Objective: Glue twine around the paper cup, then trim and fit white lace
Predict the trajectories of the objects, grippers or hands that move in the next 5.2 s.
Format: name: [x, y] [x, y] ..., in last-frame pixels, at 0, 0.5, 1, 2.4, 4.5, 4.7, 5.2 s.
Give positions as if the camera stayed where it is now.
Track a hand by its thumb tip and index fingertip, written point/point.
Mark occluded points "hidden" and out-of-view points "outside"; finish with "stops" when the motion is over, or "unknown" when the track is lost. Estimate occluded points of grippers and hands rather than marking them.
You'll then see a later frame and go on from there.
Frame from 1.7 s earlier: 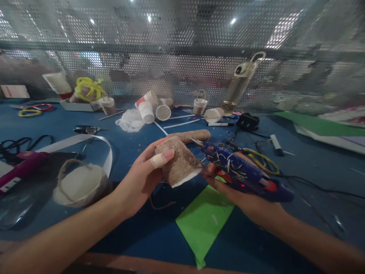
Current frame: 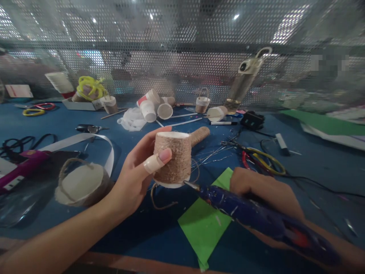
blue hot glue gun: [263, 206] [258, 213] [259, 210] [262, 216] stops
left hand: [171, 146]/[170, 130] [166, 144]/[169, 128] [158, 139]/[167, 129] [162, 144]/[170, 130] [167, 146]/[171, 133] [163, 143]/[170, 133] [165, 144]/[170, 133]

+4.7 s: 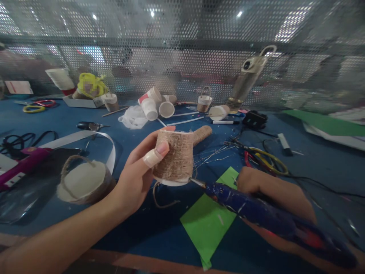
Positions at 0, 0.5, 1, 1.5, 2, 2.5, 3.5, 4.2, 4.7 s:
twine-wrapped paper cup: [174, 158] [175, 158] [178, 159] [180, 161] [191, 168] [191, 167] [182, 161] [189, 164] [191, 166]
blue hot glue gun: [268, 218] [268, 218] [259, 216] [266, 167] [260, 172] [253, 178] [261, 172] [262, 171] [258, 175]
left hand: [168, 141]/[174, 131] [169, 142]/[174, 131] [178, 152]/[177, 131] [173, 142]/[184, 137] [184, 149]/[194, 143] [181, 149]/[192, 146] [181, 149]/[177, 135] [182, 149]/[185, 143] [183, 151]/[189, 143]
right hand: [238, 200]/[257, 212] [242, 199]/[257, 215] [237, 203]/[243, 210] [223, 171]/[231, 169] unknown

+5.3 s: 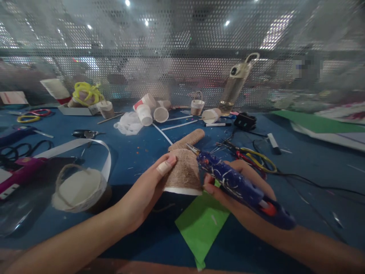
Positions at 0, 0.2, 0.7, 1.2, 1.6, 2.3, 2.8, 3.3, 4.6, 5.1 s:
twine-wrapped paper cup: [184, 172] [184, 171] [183, 171] [181, 172] [173, 164] [164, 166] [162, 165] [164, 165] [161, 164] [164, 166]
blue hot glue gun: [241, 187] [240, 184] [237, 188] [257, 181] [272, 216] [250, 210] [247, 209] hidden [246, 205] [249, 216]
roll of jute twine: [188, 140] [188, 140] [188, 140] [185, 139] [178, 135] stops
left hand: [176, 155]/[185, 151] [175, 155]/[184, 151] [179, 155]/[189, 146] [179, 157]/[190, 149] [165, 150]/[175, 139] [162, 146]/[167, 140] [162, 146]/[164, 137] [163, 150]/[165, 138] [155, 144]/[164, 139] [160, 146]/[167, 138]
right hand: [205, 186]/[216, 180] [206, 182]/[216, 177] [210, 185]/[216, 185] [217, 172]/[225, 174] [235, 201]/[241, 206] [221, 205]/[233, 207] [225, 201]/[236, 207] unknown

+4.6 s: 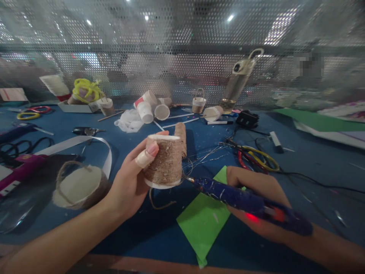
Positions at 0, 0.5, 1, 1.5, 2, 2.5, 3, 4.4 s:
twine-wrapped paper cup: [164, 161] [167, 163] [164, 162] [170, 164] [166, 161] [168, 161] [182, 170] [181, 166]
blue hot glue gun: [250, 203] [254, 214] [250, 204] [252, 214] [248, 206] [255, 186] [241, 182] [251, 170]
left hand: [158, 141]/[167, 135] [163, 143]/[169, 135] [157, 140]/[168, 136] [171, 149]/[172, 137] [164, 143]/[169, 134] [162, 140]/[171, 137] [175, 147]/[187, 148] [172, 148]/[181, 144]
right hand: [227, 197]/[241, 201] [232, 204]/[246, 212] [229, 198]/[242, 204] [235, 207]/[241, 212] [229, 200]/[237, 203] [222, 181]/[235, 186] [209, 190]/[218, 183] [212, 176]/[217, 175]

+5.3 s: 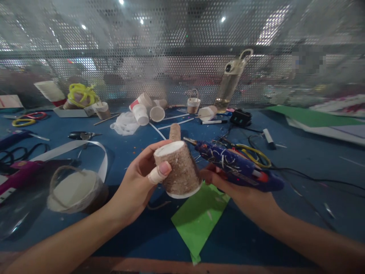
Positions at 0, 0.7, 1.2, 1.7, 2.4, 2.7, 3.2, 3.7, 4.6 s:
twine-wrapped paper cup: [178, 170] [177, 167] [177, 166] [176, 167] [176, 167] [177, 174] [173, 170] [161, 160] [164, 171]
blue hot glue gun: [237, 167] [231, 159] [234, 163] [245, 172] [249, 182] [246, 185] [245, 194] [226, 165] [204, 186]
left hand: [172, 158]/[172, 144] [172, 157]/[176, 144] [174, 159]/[172, 147] [170, 157]/[174, 146] [161, 155]/[176, 143] [167, 155]/[185, 152] [166, 151]/[178, 146] [159, 153]/[154, 135] [161, 163]/[160, 140]
right hand: [204, 172]/[212, 174] [200, 172]/[205, 170] [200, 172]/[208, 167] [204, 178]/[210, 173] [205, 185]/[215, 182] [205, 191]/[216, 189] [206, 199]/[218, 199] [208, 171]/[216, 171] [242, 143]/[237, 148]

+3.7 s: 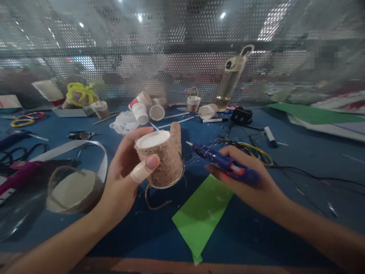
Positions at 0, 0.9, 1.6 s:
twine-wrapped paper cup: [161, 159] [163, 171] [171, 168]
blue hot glue gun: [227, 164] [204, 186] [204, 186]
left hand: [158, 152]/[153, 133] [160, 163]/[159, 139] [181, 189]/[168, 144]
right hand: [209, 170]/[217, 169] [243, 141]/[237, 146] unknown

